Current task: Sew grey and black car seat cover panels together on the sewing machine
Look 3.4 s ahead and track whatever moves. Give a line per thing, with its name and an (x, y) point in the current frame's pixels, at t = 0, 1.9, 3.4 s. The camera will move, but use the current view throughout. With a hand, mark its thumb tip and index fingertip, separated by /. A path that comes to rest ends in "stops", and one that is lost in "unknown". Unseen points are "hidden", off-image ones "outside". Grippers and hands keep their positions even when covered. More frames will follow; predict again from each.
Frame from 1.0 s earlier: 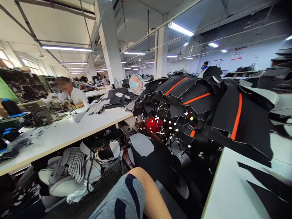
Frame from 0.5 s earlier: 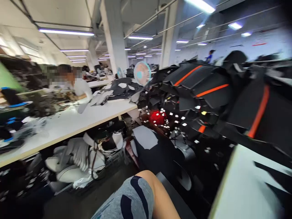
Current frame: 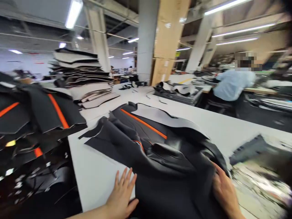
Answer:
grey and black car seat cover with orange stripe: (162, 161) (133, 141) (147, 152)

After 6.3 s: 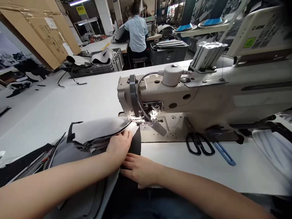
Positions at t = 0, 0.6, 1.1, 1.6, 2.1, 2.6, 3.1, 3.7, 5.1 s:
grey and black car seat cover with orange stripe: (73, 176) (82, 171) (81, 169) (82, 167) (78, 176) outside (51, 186) (62, 167) (73, 160)
left hand: (124, 143)/(129, 134) (131, 144)/(138, 133) (132, 139)/(140, 131) (133, 135)/(140, 133) (138, 134)/(142, 129) (112, 170)/(125, 152) (117, 159)/(122, 146) (119, 152)/(127, 143) (131, 146)/(138, 144)
right hand: (132, 184)/(119, 172) (131, 181)/(124, 172) (127, 167)/(124, 166) (130, 163)/(128, 164) (129, 155)/(128, 156) (136, 184)/(120, 169) outside/(116, 206) (130, 179)/(126, 173) (133, 165)/(128, 161)

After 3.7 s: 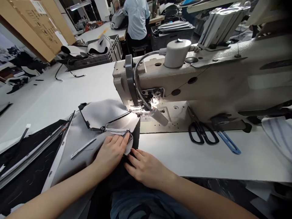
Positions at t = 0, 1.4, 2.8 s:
grey and black car seat cover with orange stripe: (62, 158) (72, 152) (79, 137)
left hand: (119, 143)/(127, 134) (132, 137)/(139, 135) (135, 124)/(139, 124)
right hand: (131, 168)/(127, 163) (134, 155)/(128, 151) (146, 123)/(140, 120)

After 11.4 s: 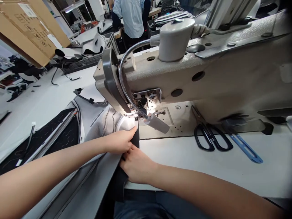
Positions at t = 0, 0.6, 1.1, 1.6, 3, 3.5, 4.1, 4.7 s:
grey and black car seat cover with orange stripe: (71, 155) (72, 156) (76, 155) (76, 154) (77, 157) (72, 169) (71, 161) (65, 150)
left hand: (127, 142)/(135, 127) (122, 154)/(133, 135) (134, 137)/(140, 124) (130, 143)/(135, 127) (136, 138)/(137, 123) (114, 215)/(123, 195) (111, 199)/(127, 178) (112, 168)/(128, 150)
right hand: (124, 171)/(121, 162) (114, 194)/(112, 186) unknown

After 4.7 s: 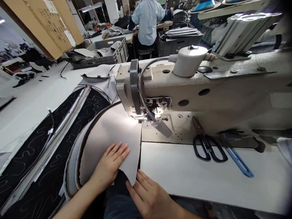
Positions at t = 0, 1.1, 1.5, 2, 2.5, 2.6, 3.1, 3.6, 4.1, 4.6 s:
grey and black car seat cover with orange stripe: (73, 140) (75, 121) (73, 116) (75, 113) (72, 115) (73, 117) (69, 120) (73, 113) (75, 115) (74, 116)
left hand: (113, 164)/(130, 149) (131, 134)/(136, 135) (131, 121)/(136, 122) (131, 116)/(135, 118) (126, 123)/(131, 119) (130, 122)/(134, 118) (129, 132)/(134, 128) (131, 128)/(137, 126) stops
right hand: (135, 194)/(127, 184) (133, 167)/(130, 152) (135, 165)/(130, 153) (135, 165)/(129, 154) (134, 166)/(128, 155) (135, 166)/(128, 157) (139, 139)/(135, 134) (140, 136)/(137, 132) stops

